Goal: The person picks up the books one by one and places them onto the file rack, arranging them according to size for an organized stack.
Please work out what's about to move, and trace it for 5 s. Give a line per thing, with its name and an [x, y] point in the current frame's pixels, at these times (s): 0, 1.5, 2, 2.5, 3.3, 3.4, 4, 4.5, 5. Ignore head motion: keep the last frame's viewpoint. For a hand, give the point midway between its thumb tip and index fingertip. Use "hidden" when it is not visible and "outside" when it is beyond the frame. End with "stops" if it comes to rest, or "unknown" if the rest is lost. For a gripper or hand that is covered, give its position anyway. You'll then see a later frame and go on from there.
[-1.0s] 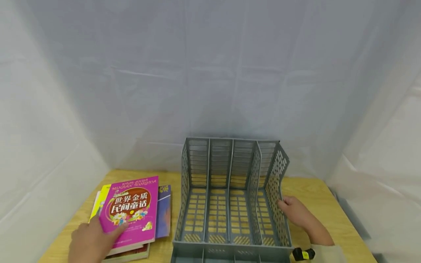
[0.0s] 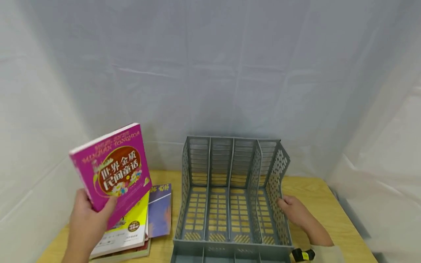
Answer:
magenta paperback book: hidden [136, 168] [135, 168] [136, 165] [136, 165] [137, 165] [141, 163] [149, 163] [150, 164]
right hand: [273, 201] [272, 201] [273, 192] [272, 190] [271, 189] stops

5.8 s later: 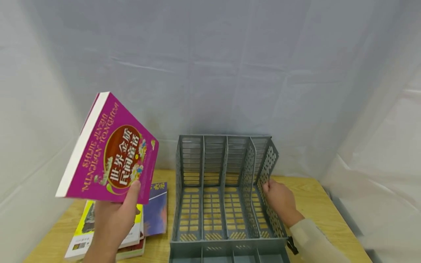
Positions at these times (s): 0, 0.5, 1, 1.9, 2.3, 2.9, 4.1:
magenta paperback book: [114, 153] [141, 165] [176, 166] [194, 189] [198, 185] [203, 187] [202, 185]
left hand: [128, 170] [147, 176] [177, 178] [191, 200] [195, 191] [195, 198] [197, 198]

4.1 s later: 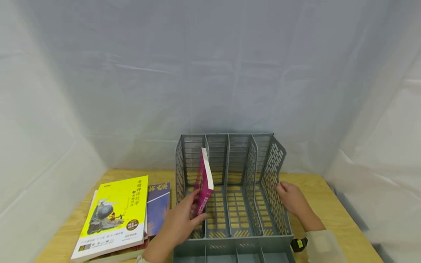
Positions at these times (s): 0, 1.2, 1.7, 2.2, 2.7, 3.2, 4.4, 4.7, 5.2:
left hand: [200, 198] [193, 196] [117, 185] [98, 216] unknown

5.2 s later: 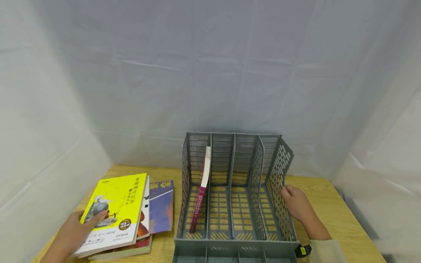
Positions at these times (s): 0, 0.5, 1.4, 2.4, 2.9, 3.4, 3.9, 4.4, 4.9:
yellow paperback book: [114, 212] [113, 212] hidden [150, 181] [142, 164] stops

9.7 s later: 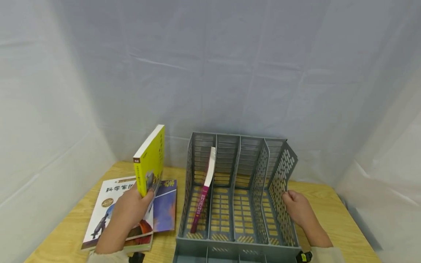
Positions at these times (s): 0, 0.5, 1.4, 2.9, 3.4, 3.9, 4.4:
yellow paperback book: [151, 164] [150, 163] [150, 164] [151, 164] [124, 151] [123, 172] [169, 170]
left hand: [147, 183] [148, 183] [148, 183] [147, 183] [135, 169] [144, 173] [181, 178]

